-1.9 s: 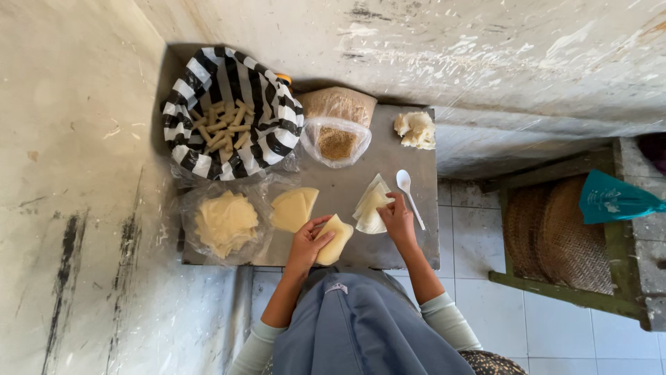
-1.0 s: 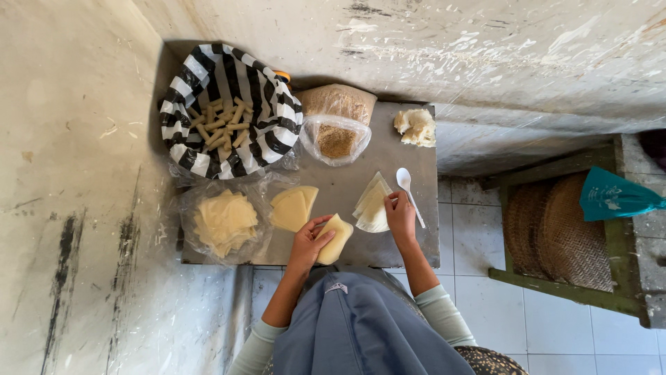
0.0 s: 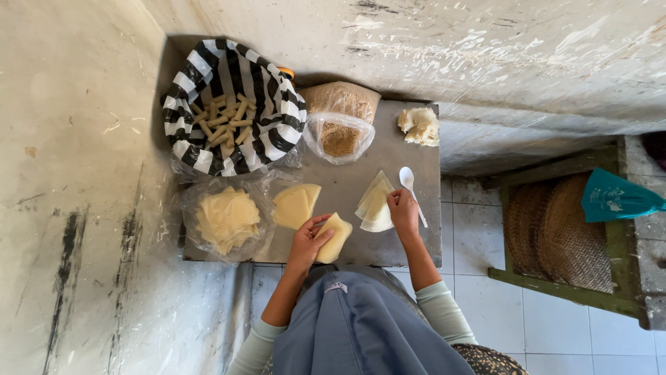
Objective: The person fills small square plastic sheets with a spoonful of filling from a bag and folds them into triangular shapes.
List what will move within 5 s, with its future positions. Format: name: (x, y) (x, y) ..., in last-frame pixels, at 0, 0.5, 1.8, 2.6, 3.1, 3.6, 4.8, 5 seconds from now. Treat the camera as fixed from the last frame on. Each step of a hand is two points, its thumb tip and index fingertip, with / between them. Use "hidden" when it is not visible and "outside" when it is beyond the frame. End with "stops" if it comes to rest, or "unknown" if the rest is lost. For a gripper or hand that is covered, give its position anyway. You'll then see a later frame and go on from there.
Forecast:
small stack of yellow wrappers: (333, 239) (333, 238) (336, 240) (352, 226) (338, 231) (340, 232) (361, 236) (362, 235)
thin triangular wrapper: (377, 213) (377, 209) (375, 207) (386, 199) (386, 199) hidden hidden hidden
thin triangular wrapper: hidden hidden hidden hidden (367, 211) (374, 214) (381, 204) (381, 204)
left hand: (332, 230)/(331, 216) (332, 229)/(331, 215) (335, 231)/(335, 217) (349, 220)/(346, 199) (342, 220)/(353, 214) (342, 224)/(340, 215) (354, 222)/(356, 217) (349, 218)/(358, 216)
right hand: (389, 196)/(394, 196) (387, 191)/(394, 192) (381, 201)/(394, 193) (367, 221)/(364, 221) (377, 214)/(376, 207) (385, 214)/(389, 214) (375, 218)/(371, 220) (371, 220)/(367, 223)

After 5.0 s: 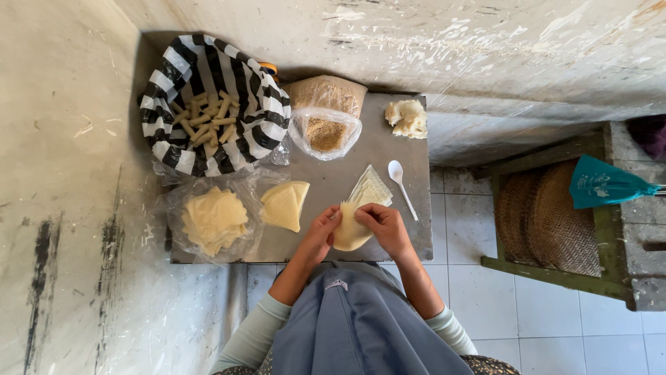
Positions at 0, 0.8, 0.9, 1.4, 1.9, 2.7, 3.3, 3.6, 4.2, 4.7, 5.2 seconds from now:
small stack of yellow wrappers: (351, 229) (343, 235) (345, 236) (339, 236) (342, 236) (349, 236) (337, 231) (337, 232) (344, 236) (345, 241) (338, 236)
thin triangular wrapper: hidden hidden hidden hidden hidden (362, 221) (364, 230) (364, 230) (364, 239) hidden hidden
left hand: (338, 213)/(346, 210) (345, 221)/(343, 214) (345, 221)/(343, 214) (342, 220)/(341, 215) (343, 218)/(346, 214) (344, 222)/(344, 217) (333, 221)/(334, 217) (332, 221)/(334, 216) (342, 223)/(345, 219) (341, 232)/(342, 226) (336, 229)/(336, 223)
right hand: (359, 213)/(355, 216) (374, 211)/(378, 204) (375, 214)/(381, 206) (375, 215)/(384, 208) (376, 214)/(384, 204) (369, 215)/(371, 213) (375, 219)/(378, 217) (373, 220)/(377, 218) (357, 219)/(357, 221) (365, 219)/(367, 218) (371, 225)/(375, 223)

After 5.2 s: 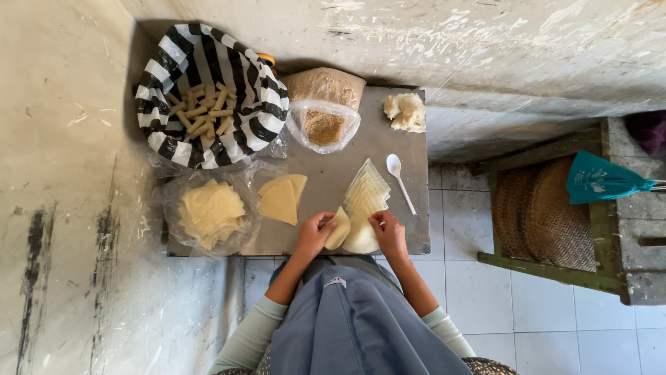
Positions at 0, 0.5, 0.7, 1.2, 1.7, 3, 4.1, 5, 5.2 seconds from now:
white plastic spoon: (400, 180) (400, 180) (400, 180) (400, 182) (399, 178) (446, 135) (396, 201) (394, 219) (390, 217)
small stack of yellow wrappers: (337, 230) (329, 222) (295, 205) (292, 201) (285, 200) stops
left hand: (335, 223)/(335, 217) (325, 215)/(325, 211) (291, 197)/(287, 192) (301, 208)/(298, 196) (318, 227)/(317, 222) (316, 221)/(315, 218) (346, 228)/(343, 220) (357, 227)/(350, 205) (357, 226)/(349, 204)
right hand: (370, 219)/(374, 218) (383, 217)/(390, 212) (383, 216)/(389, 209) (408, 191)/(411, 189) (396, 179)/(404, 177) (451, 129)/(445, 131) (402, 201)/(398, 200) (400, 216)/(401, 220) (393, 214)/(392, 216)

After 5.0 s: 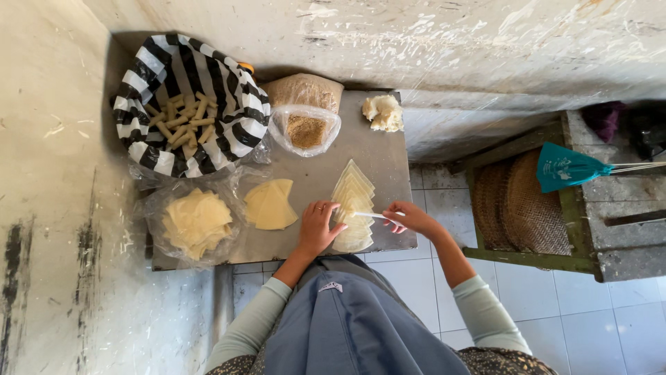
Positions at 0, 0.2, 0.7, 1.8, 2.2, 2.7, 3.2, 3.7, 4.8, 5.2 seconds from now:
white plastic spoon: (381, 216) (377, 215) (373, 216) (374, 196) (371, 182) (375, 171) (372, 219) (372, 203) (369, 174) (372, 166)
right hand: (386, 212)/(387, 217) (379, 211)/(379, 213) (381, 217)/(377, 212) (378, 195)/(378, 193) (376, 182)/(377, 179) (378, 172)/(380, 169) (377, 218)/(378, 215) (376, 204)/(378, 201) (373, 174)/(374, 172) (375, 165)/(376, 163)

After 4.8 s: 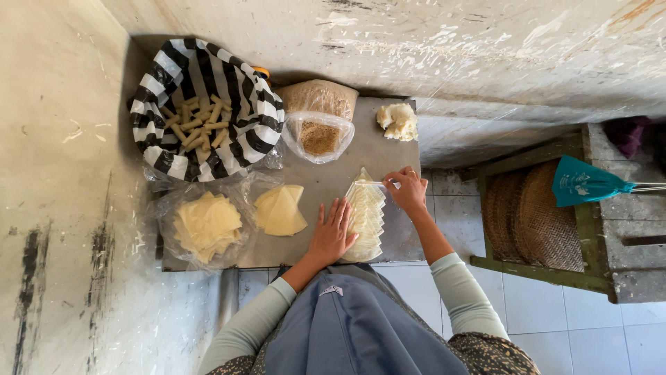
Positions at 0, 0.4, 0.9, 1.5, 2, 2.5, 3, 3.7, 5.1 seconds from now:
white plastic spoon: (381, 183) (384, 175) (389, 219) (391, 208) (392, 191) (391, 180) (383, 219) (380, 178) (385, 190)
right hand: (385, 184)/(386, 182) (387, 175)/(388, 173) (392, 219)/(394, 215) (393, 209)/(395, 206) (393, 191)/(396, 189) (394, 182)/(398, 179) (387, 219)/(387, 216) (385, 178)/(385, 176) (398, 199)/(381, 187)

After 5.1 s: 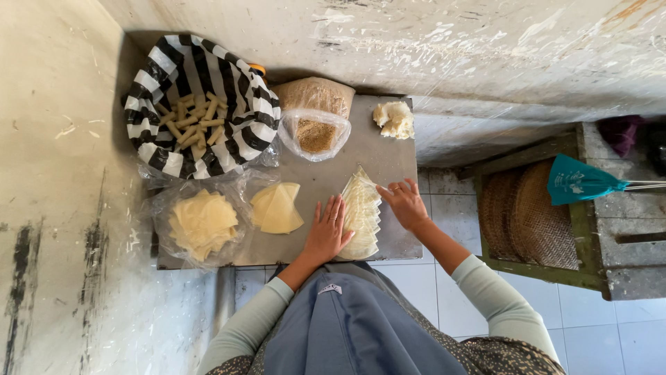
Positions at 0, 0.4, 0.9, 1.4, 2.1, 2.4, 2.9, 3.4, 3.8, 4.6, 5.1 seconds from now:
white plastic spoon: (382, 189) (397, 179) (382, 171) (343, 139) (341, 129) (355, 144) (386, 236) (393, 260) (404, 215) (392, 206) (393, 200)
left hand: (353, 232)/(341, 201) (354, 233)/(342, 201) (352, 232)/(341, 203) (345, 249)/(335, 237) (342, 243)/(332, 234) (344, 246)/(334, 237) (346, 251)/(338, 243) (347, 256)/(340, 253) (348, 262)/(339, 259) (351, 268)/(348, 256) (350, 261)/(351, 255)
right hand: (395, 198)/(379, 186) (402, 189)/(403, 178) (383, 180)/(390, 178) (338, 141)/(339, 140) (336, 126)/(337, 131) (357, 140)/(356, 144) (382, 234)/(381, 234) (385, 257)/(387, 256) (408, 213)/(408, 218) (381, 236)/(392, 232) (369, 253)/(376, 250)

